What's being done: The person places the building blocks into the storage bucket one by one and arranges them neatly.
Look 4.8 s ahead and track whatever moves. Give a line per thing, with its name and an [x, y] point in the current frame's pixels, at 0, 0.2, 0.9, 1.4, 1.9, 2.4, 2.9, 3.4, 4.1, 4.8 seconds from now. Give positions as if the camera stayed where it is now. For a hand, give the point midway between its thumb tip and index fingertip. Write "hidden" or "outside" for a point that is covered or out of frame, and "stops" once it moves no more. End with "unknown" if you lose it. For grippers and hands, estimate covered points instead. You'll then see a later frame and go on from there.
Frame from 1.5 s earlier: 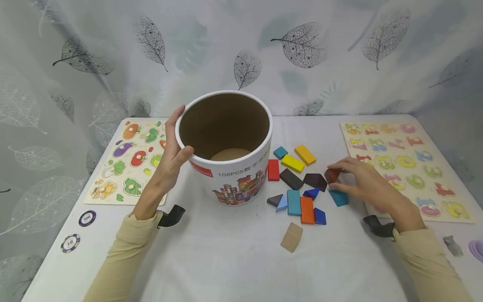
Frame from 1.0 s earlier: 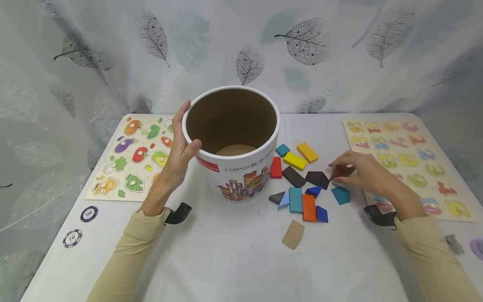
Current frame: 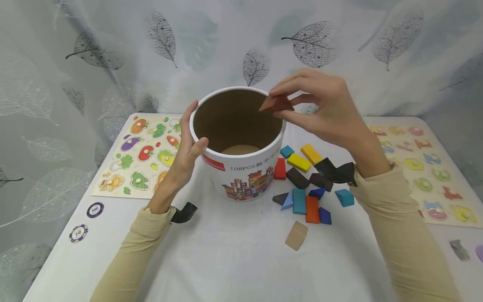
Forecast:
reddish-brown wedge block: [276, 104] [264, 110] hidden hidden hidden hidden hidden hidden hidden hidden
dark purple-brown angular block: [321, 181] [321, 181] [321, 181] [321, 181] [322, 178] [309, 113] [255, 104] hidden hidden hidden
golden yellow rectangular block: [312, 154] [312, 154] [312, 154] [312, 154] [312, 154] [312, 154] [312, 154] [312, 154] [311, 154] [319, 141]
right hand: [280, 107] [266, 112] [298, 128] [333, 178] [324, 181] [317, 119] [264, 109] [281, 105] [308, 148] [319, 140]

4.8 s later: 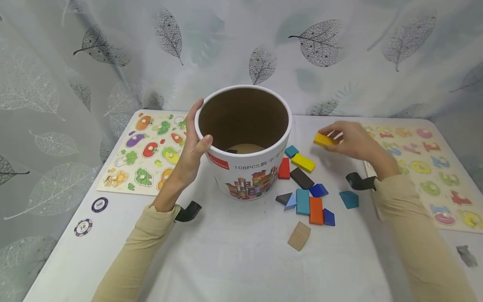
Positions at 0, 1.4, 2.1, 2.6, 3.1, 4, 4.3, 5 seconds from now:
golden yellow rectangular block: [325, 141] hidden [239, 147] stops
bright yellow rectangular block: [303, 163] [303, 163] [303, 163] [304, 160] [313, 153] [271, 101] [269, 120] hidden
right hand: [324, 140] [266, 110] [305, 139] [304, 160] [313, 153] [276, 101] [276, 111] [313, 148]

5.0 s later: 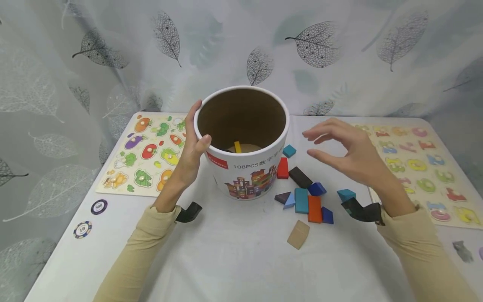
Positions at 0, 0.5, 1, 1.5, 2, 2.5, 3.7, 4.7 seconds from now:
dark brown rectangular block: [300, 177] [300, 177] [304, 176] [315, 110] [256, 106] [244, 146] stops
dark blue angular block: [317, 189] [317, 189] [317, 189] [317, 189] [317, 189] [317, 189] [321, 166] hidden
right hand: [310, 146] [299, 178] [306, 177] [317, 115] [261, 111] [289, 125] [323, 169] [279, 116]

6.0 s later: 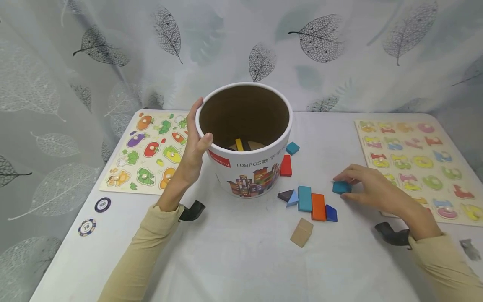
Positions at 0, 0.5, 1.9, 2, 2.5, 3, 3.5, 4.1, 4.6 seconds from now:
teal pentagon block: [341, 187] [332, 134] hidden hidden hidden hidden hidden hidden hidden
dark blue trapezoid block: [331, 213] [331, 213] [331, 213] [331, 213] [331, 213] [332, 209] [317, 137] [264, 103] [263, 120]
right hand: [340, 191] [335, 140] [300, 145] [304, 157] [327, 209] [332, 212] [323, 143] [271, 104] [284, 113]

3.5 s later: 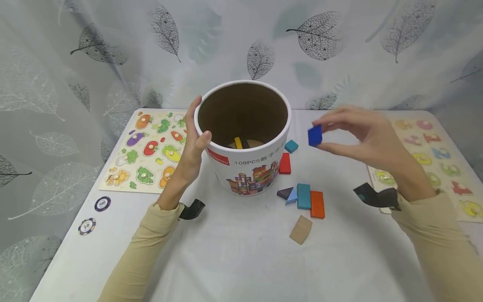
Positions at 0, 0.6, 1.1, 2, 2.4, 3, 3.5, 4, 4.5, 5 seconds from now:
dark blue trapezoid block: [315, 135] [262, 101] [261, 117] [259, 142] stops
orange rectangular block: [318, 205] [318, 205] [318, 205] [317, 206] [325, 200] [299, 98] [267, 109] hidden hidden hidden
right hand: [322, 141] [269, 102] [282, 112] [317, 208] [324, 201] [305, 105] [272, 110] [307, 136] [306, 193] [306, 197]

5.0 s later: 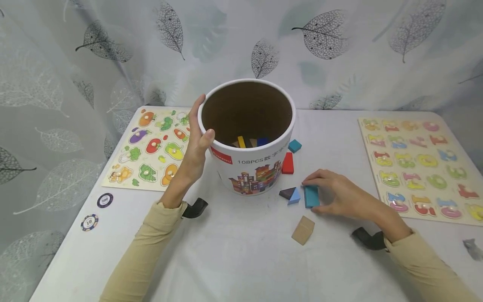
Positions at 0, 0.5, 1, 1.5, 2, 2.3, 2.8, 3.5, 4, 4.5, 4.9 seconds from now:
teal rectangular block: [312, 195] [313, 126] [262, 108] hidden hidden hidden hidden hidden hidden hidden hidden
small teal block: [294, 145] [294, 145] [294, 145] [294, 145] [294, 145] [294, 146] [305, 105] [271, 92] hidden hidden hidden
red rectangular block: [288, 163] [288, 163] [288, 163] [288, 163] [288, 163] [288, 163] [288, 163] [288, 163] [288, 163] [288, 163] [295, 155]
right hand: [309, 197] [315, 131] [266, 111] [297, 94] [296, 137] [296, 148] [306, 107] [279, 93] [310, 104] [289, 163] [296, 155]

